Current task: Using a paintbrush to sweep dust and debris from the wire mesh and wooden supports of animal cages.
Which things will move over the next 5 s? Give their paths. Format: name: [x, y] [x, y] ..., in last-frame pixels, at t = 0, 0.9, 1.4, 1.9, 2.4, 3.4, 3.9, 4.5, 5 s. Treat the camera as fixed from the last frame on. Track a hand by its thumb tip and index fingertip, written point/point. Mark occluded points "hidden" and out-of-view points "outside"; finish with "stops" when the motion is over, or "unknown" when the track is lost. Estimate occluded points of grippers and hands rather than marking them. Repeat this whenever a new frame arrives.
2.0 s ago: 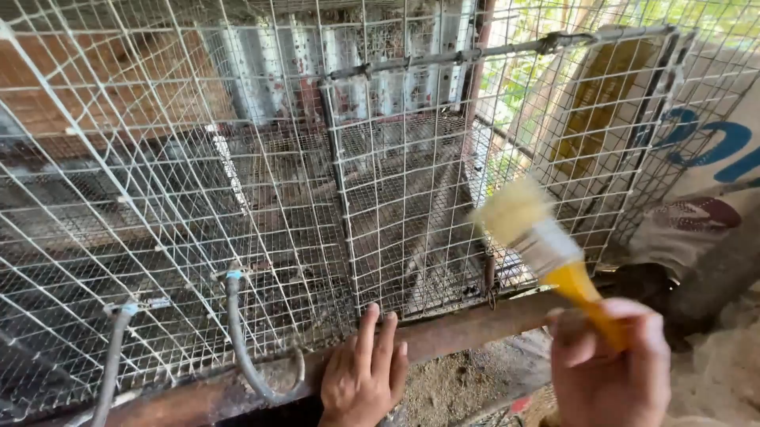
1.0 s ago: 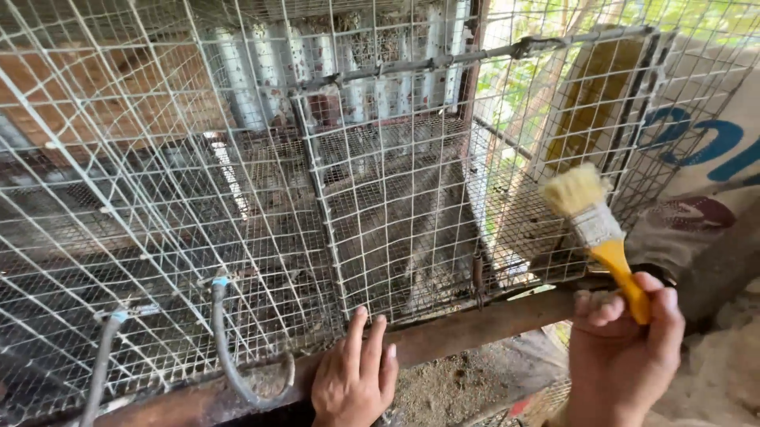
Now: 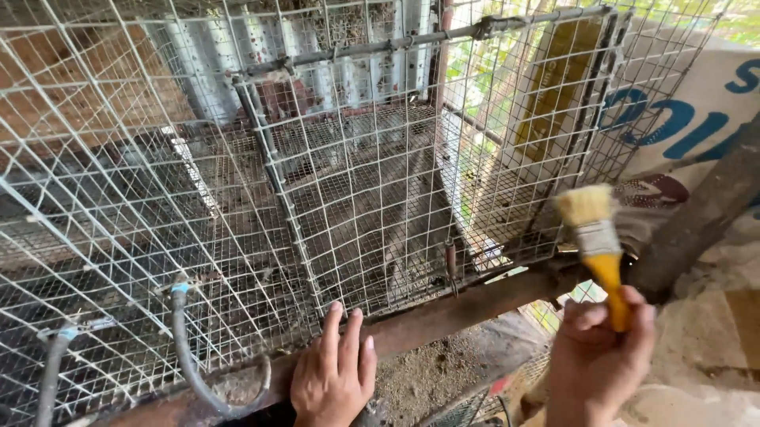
yellow-handled paintbrush: [601, 259] [503, 284] [431, 323] [430, 343] [416, 353] [452, 338] [532, 321] [513, 293] [446, 316]
right hand: [647, 310]/[625, 295] [560, 337]/[532, 318] [467, 376]/[448, 367] [468, 379]/[449, 375] [450, 389]/[431, 380] [495, 384]/[472, 373] [564, 349]/[547, 345] [526, 344]/[517, 326] [469, 384]/[458, 363]

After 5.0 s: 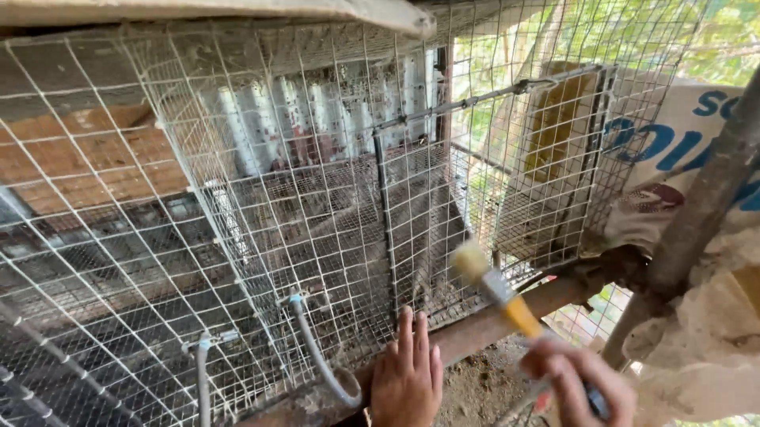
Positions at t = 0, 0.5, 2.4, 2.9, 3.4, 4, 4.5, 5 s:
yellow-handled paintbrush: [513, 308] [536, 289] hidden [267, 220] [345, 195] [317, 162] [416, 169] [358, 170]
left hand: [440, 349]/[420, 314] [440, 355]/[421, 318] [502, 412]/[487, 365] [273, 277]/[227, 224] [354, 239]/[316, 187] [322, 210]/[281, 168] [413, 205]/[383, 140] [363, 214]/[315, 163]
right hand: [545, 360]/[530, 347] [555, 343]/[539, 326] unknown

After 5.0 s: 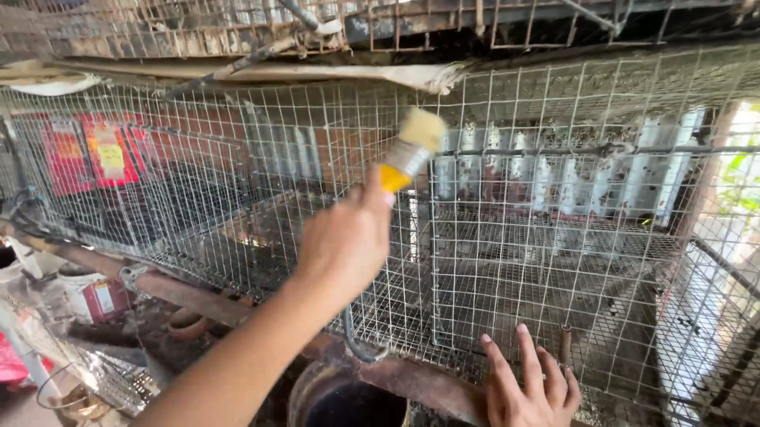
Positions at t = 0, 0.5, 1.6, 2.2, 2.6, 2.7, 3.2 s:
yellow-handled paintbrush: [397, 174] [390, 216] [416, 207] [467, 323] [449, 281] [447, 297] [410, 282]
left hand: [382, 201]/[372, 161] [366, 245]/[374, 201] [399, 244]/[410, 205] [427, 324]/[458, 294] [408, 285]/[438, 259] [405, 291]/[442, 274] [371, 286]/[400, 266]

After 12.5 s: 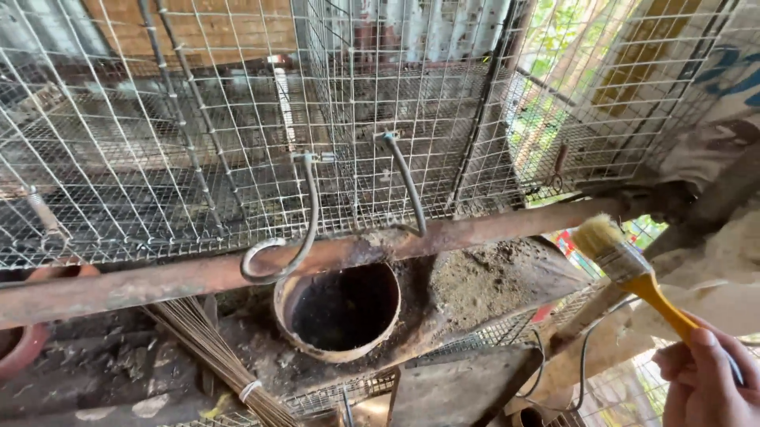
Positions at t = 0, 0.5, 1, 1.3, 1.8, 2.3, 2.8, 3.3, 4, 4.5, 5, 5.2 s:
yellow-handled paintbrush: [639, 280] [530, 247] [480, 237] [491, 232] [447, 218] [437, 204] [419, 214] [422, 209] [464, 210] [471, 218] [477, 234] [475, 234]
right hand: [699, 329]/[683, 314] [557, 287]/[563, 270] [496, 277]/[498, 254] [516, 262]/[520, 249] [491, 218]/[489, 214] [465, 192]/[466, 195] [447, 199]/[449, 203] [446, 191]/[453, 196] [473, 198]/[484, 204] [491, 213]/[501, 227] [489, 256]/[492, 264] [489, 257]/[491, 263]

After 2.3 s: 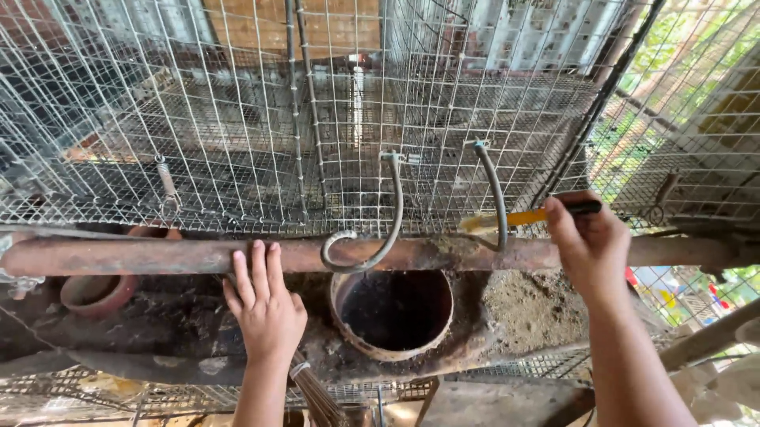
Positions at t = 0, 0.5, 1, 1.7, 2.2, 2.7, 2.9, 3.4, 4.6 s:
yellow-handled paintbrush: [515, 219] [494, 227] [497, 222] [542, 230] [548, 238] [551, 256] stops
right hand: [550, 211]/[549, 214] [528, 216]/[528, 220] [528, 207]/[532, 213] [554, 218]/[565, 226] [572, 237]/[581, 253] [562, 282]/[564, 291] stops

